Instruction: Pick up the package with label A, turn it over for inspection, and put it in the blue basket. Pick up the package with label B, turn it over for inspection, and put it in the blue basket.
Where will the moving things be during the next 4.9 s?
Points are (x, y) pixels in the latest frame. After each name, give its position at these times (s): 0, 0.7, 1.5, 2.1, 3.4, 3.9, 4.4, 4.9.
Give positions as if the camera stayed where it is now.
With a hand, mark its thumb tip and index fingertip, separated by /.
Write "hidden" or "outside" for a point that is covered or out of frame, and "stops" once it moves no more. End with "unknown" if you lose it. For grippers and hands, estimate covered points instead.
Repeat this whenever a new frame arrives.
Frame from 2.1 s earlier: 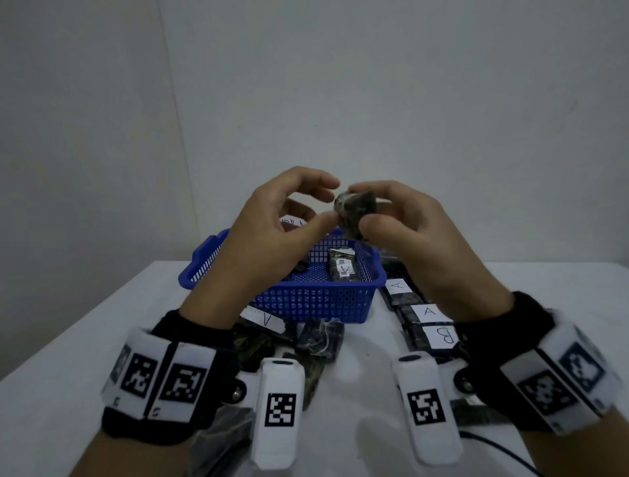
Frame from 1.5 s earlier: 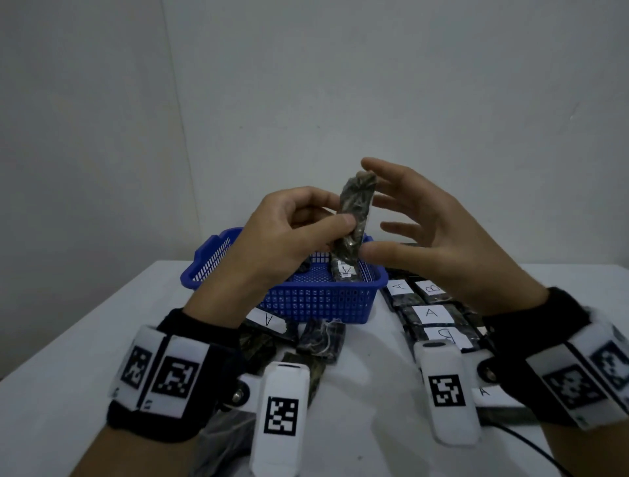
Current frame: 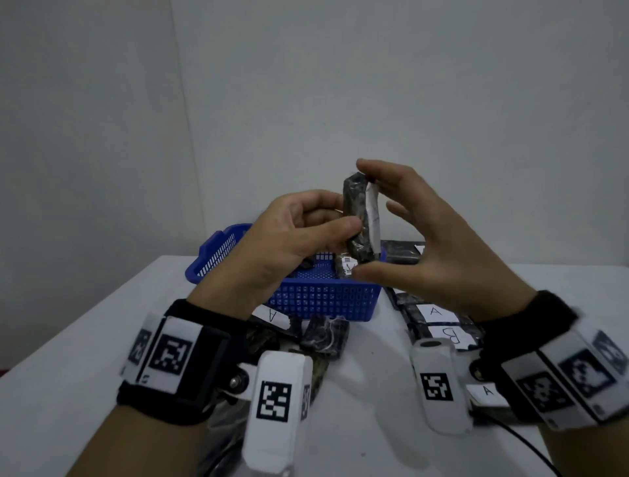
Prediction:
small dark wrapped package with white label: (361, 217) (307, 216) (316, 259) (323, 261) stops
camouflage package with green B label: hidden hidden hidden hidden (271, 266) (371, 224) (372, 211) (379, 227)
left hand: (355, 223)/(358, 209) (285, 222)/(284, 246) (287, 234)/(286, 258) (262, 214)/(271, 234) (268, 228)/(279, 255) (363, 219)/(365, 216) (351, 201)/(358, 205) (363, 230)/(364, 212)
right hand: (351, 272)/(358, 171) (299, 233)/(305, 201) (315, 275)/(323, 256) (281, 206)/(287, 203) (295, 269)/(286, 241) (374, 222)/(368, 222) (376, 224)/(380, 207) (383, 231)/(383, 222)

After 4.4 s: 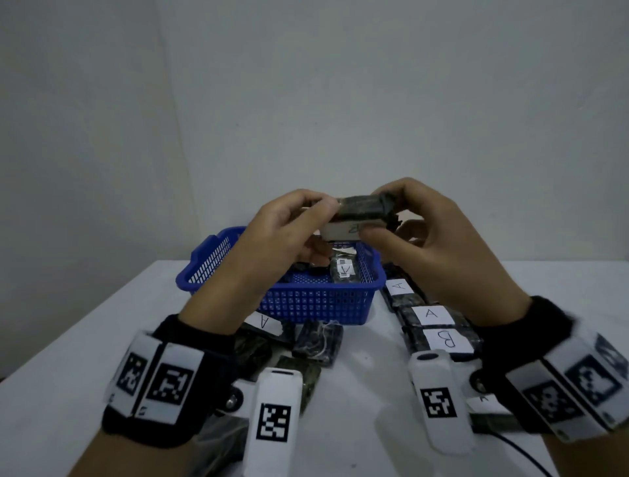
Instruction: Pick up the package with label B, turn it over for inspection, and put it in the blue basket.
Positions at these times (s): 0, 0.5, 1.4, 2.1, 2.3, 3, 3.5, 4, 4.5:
camouflage package with green B label: (358, 216) (366, 232) (364, 220) (360, 222) (359, 219) (358, 219) (366, 221) (358, 224) (353, 229)
left hand: (336, 207)/(343, 210) (349, 235)/(349, 218) (354, 219)/(348, 210) (346, 213)/(345, 203) (344, 216)/(339, 194) (336, 223)/(341, 186) (335, 198)/(346, 211) (350, 236)/(347, 197) (350, 242)/(347, 216)
right hand: (361, 229)/(366, 212) (370, 236)/(369, 227) (369, 230)/(377, 203) (365, 233)/(369, 211) (363, 228)/(366, 199) (370, 217)/(381, 201) (369, 238)/(375, 205) (367, 226)/(360, 191) (360, 224)/(364, 198)

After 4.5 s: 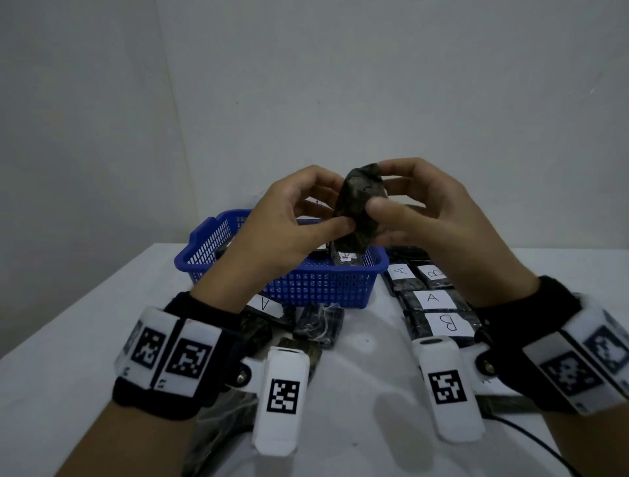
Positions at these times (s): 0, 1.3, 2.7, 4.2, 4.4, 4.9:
camouflage package with green B label: (359, 208) (376, 217) (347, 212) (270, 202) (249, 234) (230, 262)
left hand: (355, 221)/(352, 193) (349, 206)/(356, 182) (340, 205)/(340, 190) (204, 203)/(216, 202) (198, 220)/(210, 214) (195, 222)/(205, 216)
right hand: (367, 201)/(370, 175) (376, 219)/(368, 189) (352, 251)/(352, 172) (282, 221)/(273, 178) (266, 238)/(238, 219) (237, 268)/(219, 267)

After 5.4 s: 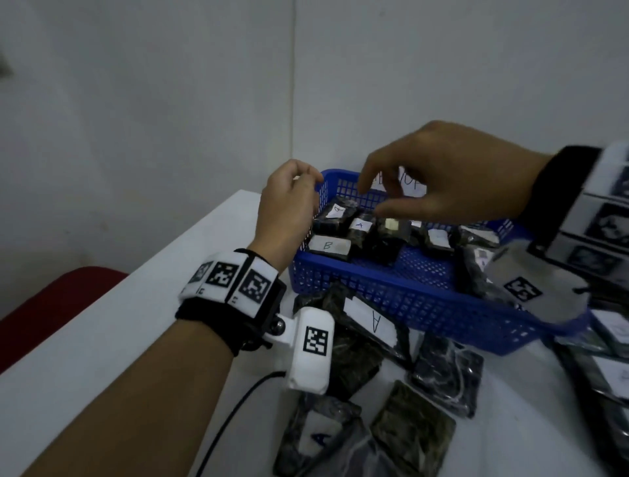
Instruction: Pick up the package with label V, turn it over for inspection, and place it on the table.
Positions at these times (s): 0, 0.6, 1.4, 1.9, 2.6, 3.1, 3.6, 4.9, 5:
long flat dark package with A label: (371, 322) (353, 314) (595, 218) outside outside outside outside outside outside
left hand: (306, 181)/(324, 181) (342, 291)/(323, 296) (617, 231)/(600, 205) outside outside outside outside outside unknown
right hand: (371, 208)/(357, 192) (377, 381)/(362, 328) outside outside outside outside outside outside outside

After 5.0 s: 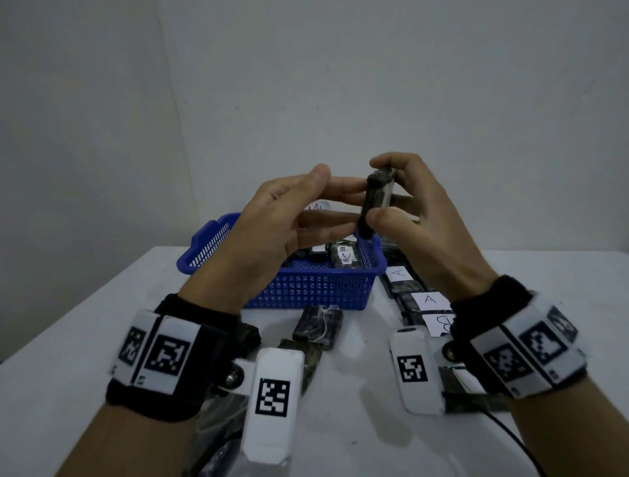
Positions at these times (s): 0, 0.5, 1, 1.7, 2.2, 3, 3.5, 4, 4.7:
long flat dark package with A label: (375, 202) (374, 193) (358, 194) (338, 204) (327, 202) (338, 203) (313, 220) (278, 239) (267, 258)
left hand: (325, 167)/(365, 186) (353, 231)/(350, 196) (353, 249)/(350, 192) (325, 187)/(340, 203) (330, 215)/(318, 162) (325, 182)/(329, 175) (273, 200)/(282, 194) (218, 225)/(216, 208) (205, 241)/(217, 226)
right hand: (376, 215)/(369, 164) (369, 179)/(380, 151) (375, 161)/(360, 163) (324, 268)/(344, 161) (338, 231)/(335, 217) (349, 247)/(344, 199) (324, 250)/(330, 217) (287, 251)/(293, 227) (269, 273)/(255, 286)

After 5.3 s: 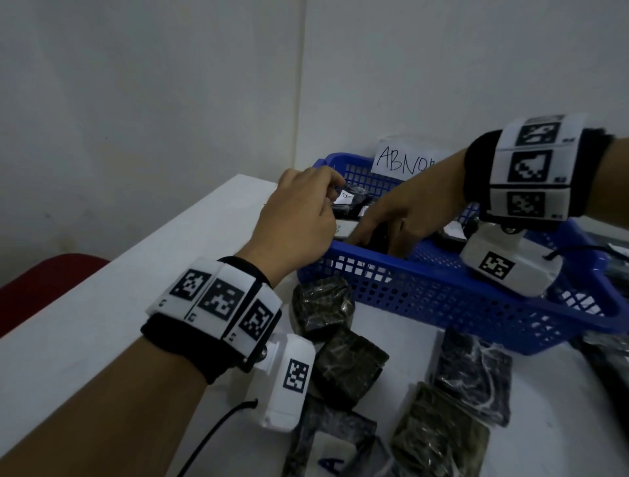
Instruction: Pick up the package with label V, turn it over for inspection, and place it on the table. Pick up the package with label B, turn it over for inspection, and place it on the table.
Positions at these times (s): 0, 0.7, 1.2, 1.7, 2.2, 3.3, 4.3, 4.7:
long flat dark package with A label: (381, 238) (386, 243) (385, 245) (381, 212) (597, 158) outside outside hidden
long gray marbled package: (371, 462) (371, 462) (371, 462) (371, 462) (371, 462) (371, 462) (371, 462) outside
left hand: (322, 192)/(341, 178) (324, 196)/(344, 182) (324, 193)/(344, 182) (343, 195)/(347, 191) (488, 175)/(481, 167) outside (563, 416)/(515, 371) outside
right hand: (385, 260)/(344, 260) (401, 275)/(370, 257) (373, 280)/(349, 258) (379, 224)/(383, 207) (566, 164)/(538, 178) outside outside/(583, 456) outside/(378, 456)

